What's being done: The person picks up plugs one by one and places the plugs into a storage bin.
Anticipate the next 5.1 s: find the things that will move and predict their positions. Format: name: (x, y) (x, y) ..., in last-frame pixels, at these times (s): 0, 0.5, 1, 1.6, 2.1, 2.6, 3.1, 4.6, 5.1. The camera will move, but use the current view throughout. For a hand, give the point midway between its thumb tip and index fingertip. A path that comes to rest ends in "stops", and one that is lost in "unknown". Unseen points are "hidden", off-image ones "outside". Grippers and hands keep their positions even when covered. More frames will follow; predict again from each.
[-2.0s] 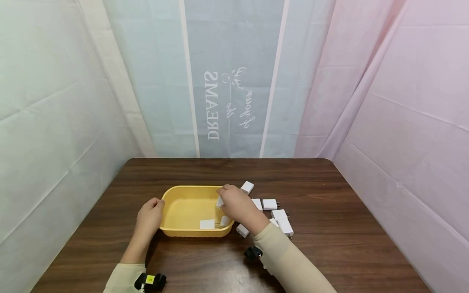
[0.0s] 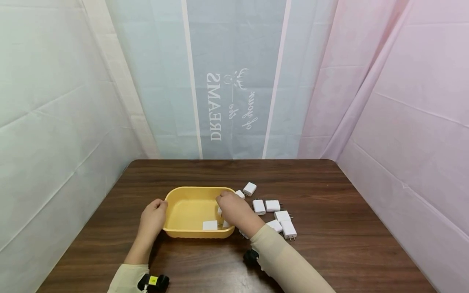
right hand: (223, 206) (224, 208) (224, 208) (222, 205) (230, 198) (244, 202) (258, 208) (257, 203) (257, 203)

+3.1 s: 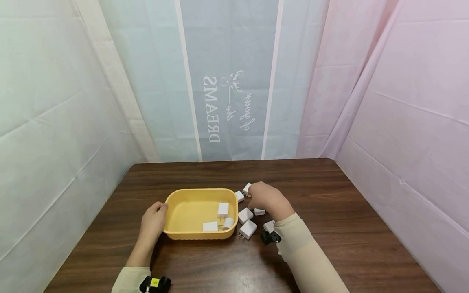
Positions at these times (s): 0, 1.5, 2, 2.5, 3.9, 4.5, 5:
white charger plug: (259, 212) hidden hidden hidden hidden hidden (239, 194)

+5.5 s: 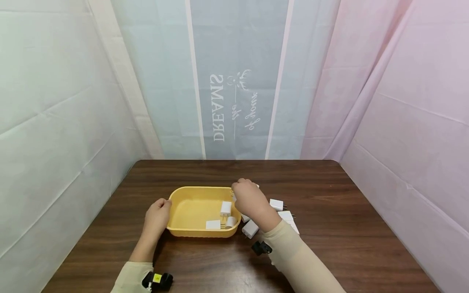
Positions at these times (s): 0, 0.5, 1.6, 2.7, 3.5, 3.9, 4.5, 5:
white charger plug: (236, 195) hidden hidden (208, 212) (208, 216) stops
right hand: (240, 197) (230, 202) (217, 208) (212, 211) (211, 215) stops

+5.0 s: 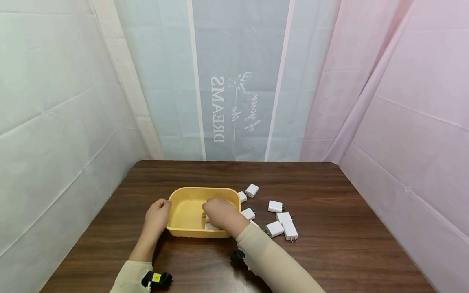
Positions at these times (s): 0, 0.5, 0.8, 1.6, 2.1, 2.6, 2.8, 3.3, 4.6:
right hand: (211, 217) (211, 217) (213, 215) (219, 209) (225, 201) (239, 200) (242, 202) (247, 206) (248, 216)

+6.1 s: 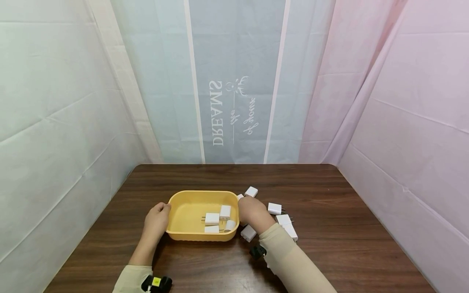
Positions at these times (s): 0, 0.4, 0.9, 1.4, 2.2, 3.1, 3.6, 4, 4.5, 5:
white charger plug: (244, 221) (244, 222) hidden hidden (245, 196) (244, 197) (231, 202) (223, 203) (216, 204) (212, 205)
right hand: (246, 220) (246, 222) (246, 219) (249, 213) (255, 207) (249, 205) (238, 209) (229, 210) (222, 212) (217, 212)

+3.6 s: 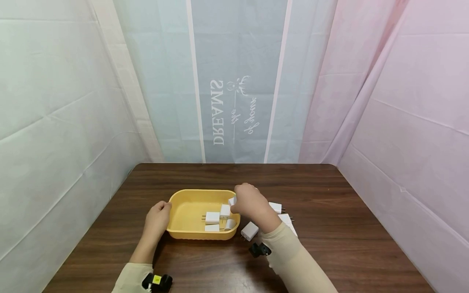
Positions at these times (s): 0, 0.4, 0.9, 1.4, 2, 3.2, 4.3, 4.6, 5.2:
white charger plug: (232, 201) (224, 201) (217, 203) (213, 203) (209, 206) hidden hidden hidden hidden
right hand: (239, 208) (230, 209) (222, 211) (218, 211) (213, 213) stops

